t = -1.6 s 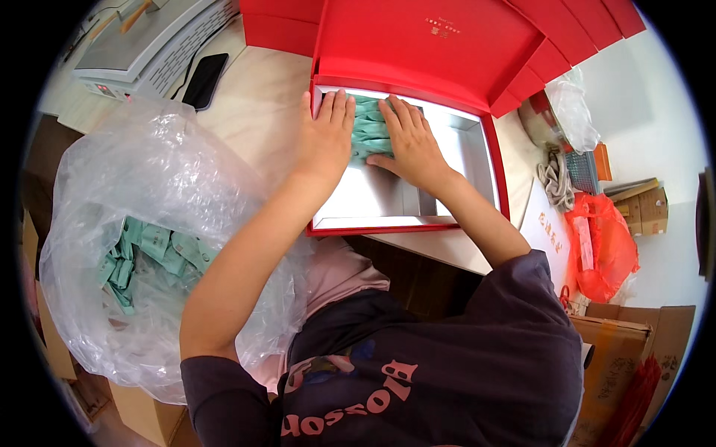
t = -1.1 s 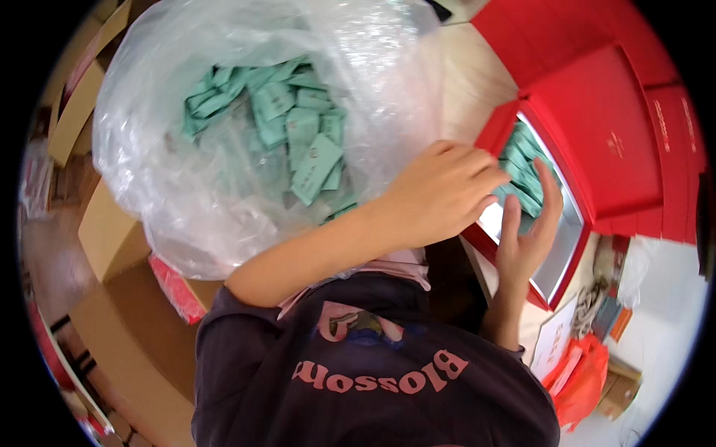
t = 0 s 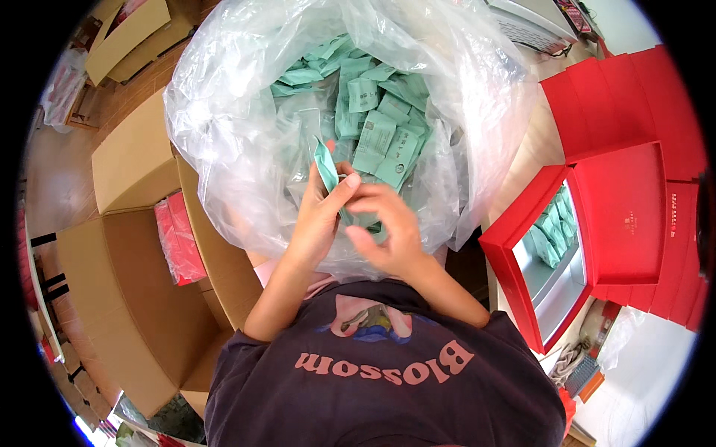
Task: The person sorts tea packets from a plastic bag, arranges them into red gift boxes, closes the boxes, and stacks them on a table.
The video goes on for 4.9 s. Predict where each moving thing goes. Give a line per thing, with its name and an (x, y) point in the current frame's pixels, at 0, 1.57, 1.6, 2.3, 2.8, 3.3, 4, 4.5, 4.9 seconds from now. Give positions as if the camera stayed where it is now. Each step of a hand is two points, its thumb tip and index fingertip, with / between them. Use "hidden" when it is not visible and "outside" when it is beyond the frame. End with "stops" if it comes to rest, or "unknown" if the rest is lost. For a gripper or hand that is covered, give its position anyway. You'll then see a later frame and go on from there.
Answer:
bunch of green tea packets: (327, 168) (359, 202) (358, 207) (314, 167) (298, 181) (305, 184) (358, 166) (349, 179) (351, 203)
left hand: (354, 178)/(333, 148) (306, 149)/(325, 142) (315, 150)/(333, 144) (277, 138)/(305, 152) (269, 148)/(288, 169) (259, 156)/(294, 175) (350, 157)/(363, 131) (331, 158)/(356, 154) (334, 165)/(363, 191)
right hand: (354, 223)/(357, 200) (392, 199)/(392, 192) (387, 197)/(389, 191) (351, 209)/(362, 202) (343, 211)/(352, 210) (340, 201)/(345, 197) (361, 197)/(370, 180) (355, 184)/(368, 138) (363, 187)/(360, 162)

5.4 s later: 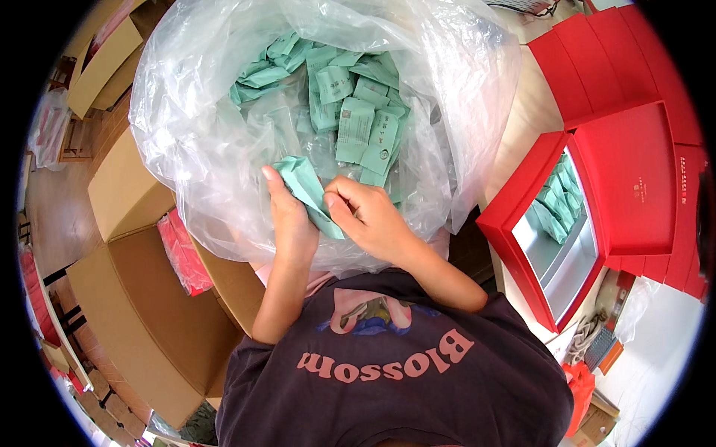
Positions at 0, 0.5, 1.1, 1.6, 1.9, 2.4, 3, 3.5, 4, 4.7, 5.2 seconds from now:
bunch of green tea packets: (307, 192) (303, 180) (311, 167) (317, 157) (290, 163) (287, 182) (291, 185) (330, 206) (339, 215) (343, 172) (341, 202)
left hand: (268, 164)/(304, 176) (301, 161)/(315, 158) (308, 140)/(321, 142) (272, 143)/(307, 133) (248, 156)/(287, 154) (282, 166)/(292, 151) (282, 165)/(311, 155) (309, 173)/(354, 181) (303, 175)/(371, 181) (367, 192)/(315, 138) (314, 170)/(359, 167)
right hand: (327, 196)/(333, 200) (350, 139)/(359, 110) (337, 217)/(329, 189) (334, 197)/(348, 165) (339, 209)/(346, 202) (351, 189)/(361, 175) (395, 132)/(389, 118) (345, 190)/(342, 119) (366, 180)/(347, 147) (360, 179)/(362, 137) (373, 162)/(363, 126)

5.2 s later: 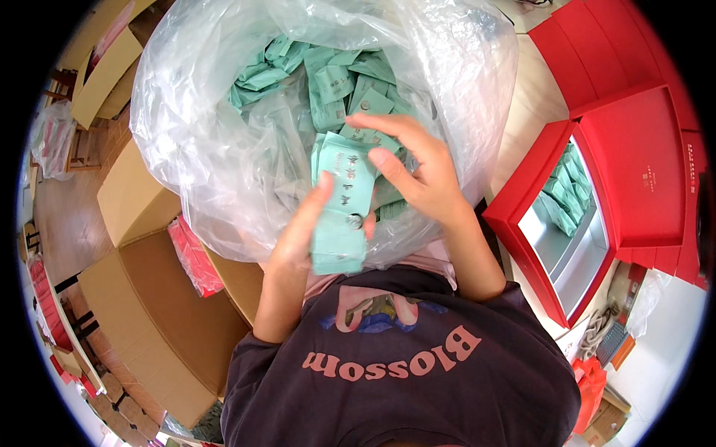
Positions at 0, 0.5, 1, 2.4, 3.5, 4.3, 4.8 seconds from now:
bunch of green tea packets: (341, 201) (319, 216) (317, 200) (275, 181) (297, 177) (289, 161) (304, 167)
left hand: (311, 170)/(358, 165) (298, 171)/(354, 175) (294, 180)/(331, 174) (298, 161)/(239, 157) (272, 182)/(289, 132) (244, 166)/(286, 144) (267, 189)/(284, 148)
right hand: (369, 159)/(357, 124) (353, 170)/(327, 147) (328, 110)/(344, 71) (349, 189)/(358, 193) (329, 185)/(334, 150) (345, 204)/(348, 202) (348, 218)/(376, 172)

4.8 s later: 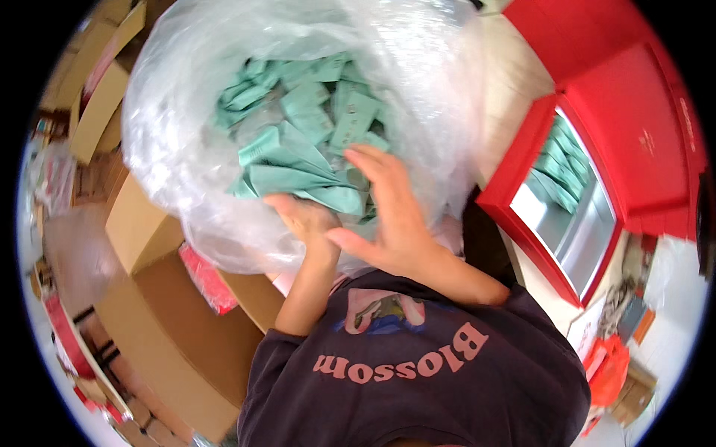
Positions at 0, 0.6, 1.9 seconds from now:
bunch of green tea packets: (296, 177) (563, 212) (538, 209)
green tea packet: (375, 145) hidden (341, 179)
left hand: (261, 201)/(275, 161) (433, 176)/(435, 148) (349, 193)/(322, 150)
right hand: (337, 219)/(358, 171) (565, 236)/(579, 224) (362, 171)/(340, 154)

